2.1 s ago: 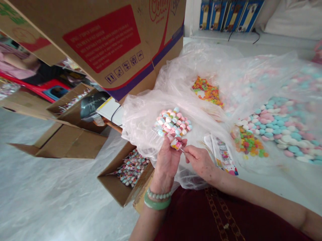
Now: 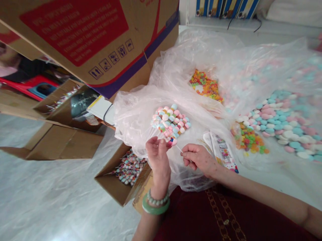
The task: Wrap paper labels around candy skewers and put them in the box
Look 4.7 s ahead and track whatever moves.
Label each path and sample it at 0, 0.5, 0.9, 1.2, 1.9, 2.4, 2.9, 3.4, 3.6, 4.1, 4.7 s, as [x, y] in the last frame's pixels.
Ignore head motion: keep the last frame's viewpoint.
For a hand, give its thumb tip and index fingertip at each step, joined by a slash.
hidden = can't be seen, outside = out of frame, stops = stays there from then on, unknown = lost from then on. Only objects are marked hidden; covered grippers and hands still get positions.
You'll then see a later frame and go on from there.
marshmallow candy skewer in printed wrapper: [169, 140] [165, 144] [164, 145] [165, 144] [176, 151] [180, 153] [178, 153] [173, 139] [171, 142] [171, 144] [173, 137]
left hand: [163, 139]/[159, 139] [155, 135]/[162, 135] [154, 137]/[159, 138] [155, 135]/[162, 137] [169, 143]/[173, 141] [177, 146]/[179, 144] [173, 146]/[175, 148] [176, 134]/[180, 136] [168, 134]/[171, 134] [162, 129]/[170, 129] [171, 130]/[172, 130]
right hand: [182, 154]/[183, 158] [185, 160]/[185, 165] [185, 158]/[186, 164] [183, 159]/[184, 161] [186, 151]/[183, 153] [189, 153]/[190, 159] [198, 173]/[196, 170] [189, 155]/[189, 157] [190, 156]/[188, 159] [189, 163]/[185, 163] [191, 152]/[188, 153]

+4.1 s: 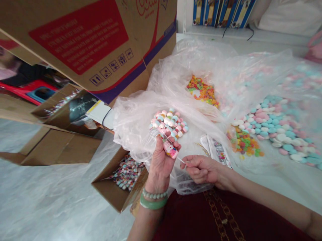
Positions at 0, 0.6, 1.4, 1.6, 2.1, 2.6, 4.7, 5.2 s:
marshmallow candy skewer in printed wrapper: [169, 148] [171, 142] [173, 141] [171, 144] [174, 135] [173, 136] hidden hidden
left hand: [160, 134]/[168, 134] [168, 135]/[169, 134] [167, 133]/[172, 132] [167, 135]/[169, 137] [171, 137]/[178, 138] [174, 139]/[174, 147] unknown
right hand: [186, 167]/[183, 167] [188, 156]/[186, 157] [187, 155]/[185, 158] [187, 158]/[186, 160] [188, 150]/[187, 153] [189, 152]/[190, 156] unknown

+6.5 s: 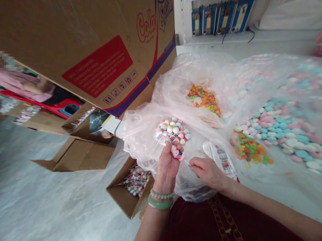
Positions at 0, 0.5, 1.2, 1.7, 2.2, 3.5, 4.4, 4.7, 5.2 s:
marshmallow candy skewer in printed wrapper: [175, 151] [176, 150] [173, 150] [176, 151] [177, 148] [178, 147] [177, 144] [176, 144] [176, 147]
left hand: [168, 140]/[172, 138] [171, 139]/[173, 139] [163, 138]/[166, 140] [168, 138]/[173, 139] [174, 139]/[175, 140] [177, 142]/[180, 143] [178, 144]/[180, 148] [174, 143]/[178, 151] [172, 143]/[175, 139]
right hand: [192, 168]/[193, 173] [194, 165]/[192, 166] [191, 167]/[191, 170] [191, 167]/[193, 174] [194, 160]/[193, 163] [193, 159]/[194, 164] stops

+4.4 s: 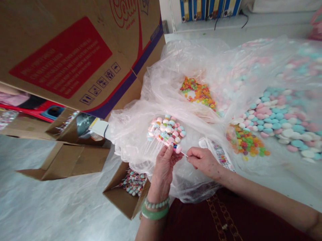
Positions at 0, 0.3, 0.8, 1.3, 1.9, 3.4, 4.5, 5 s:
left hand: [172, 145]/[175, 148] [167, 144]/[173, 151] [165, 145]/[169, 139] [168, 140]/[172, 139] [161, 138]/[169, 138] [169, 141]/[173, 140] [176, 142]/[175, 138] [181, 143]/[179, 139]
right hand: [189, 159]/[190, 163] [189, 159]/[189, 163] [188, 160]/[189, 166] [186, 161]/[186, 164] [187, 158]/[185, 159] [186, 160]/[186, 160] [183, 151]/[186, 157] [185, 148]/[186, 150]

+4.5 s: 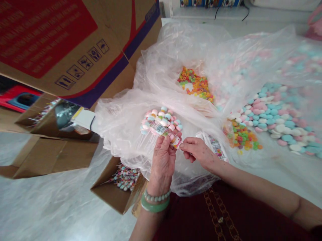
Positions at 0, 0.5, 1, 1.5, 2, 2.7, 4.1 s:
marshmallow candy skewer in printed wrapper: [170, 137] [171, 137] [172, 137] [170, 139] [167, 141] [168, 139] [157, 147]
left hand: [172, 135]/[171, 131] [178, 136]/[175, 133] [180, 138]/[178, 135] [177, 138]/[174, 140] [163, 133]/[165, 133] [175, 145]/[178, 150] [171, 157]/[173, 161]
right hand: [179, 145]/[183, 151] [181, 142]/[182, 144] [180, 146]/[182, 149] [177, 151]/[180, 154] [182, 163]/[182, 167] [186, 151]/[185, 157] [194, 152]/[191, 154]

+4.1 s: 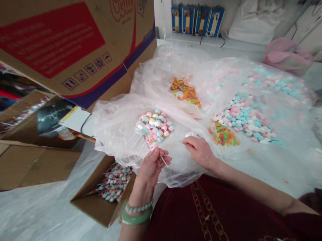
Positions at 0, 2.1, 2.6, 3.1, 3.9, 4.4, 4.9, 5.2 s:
marshmallow candy skewer in printed wrapper: [150, 141] hidden hidden [179, 194] [157, 173] [129, 191] hidden hidden

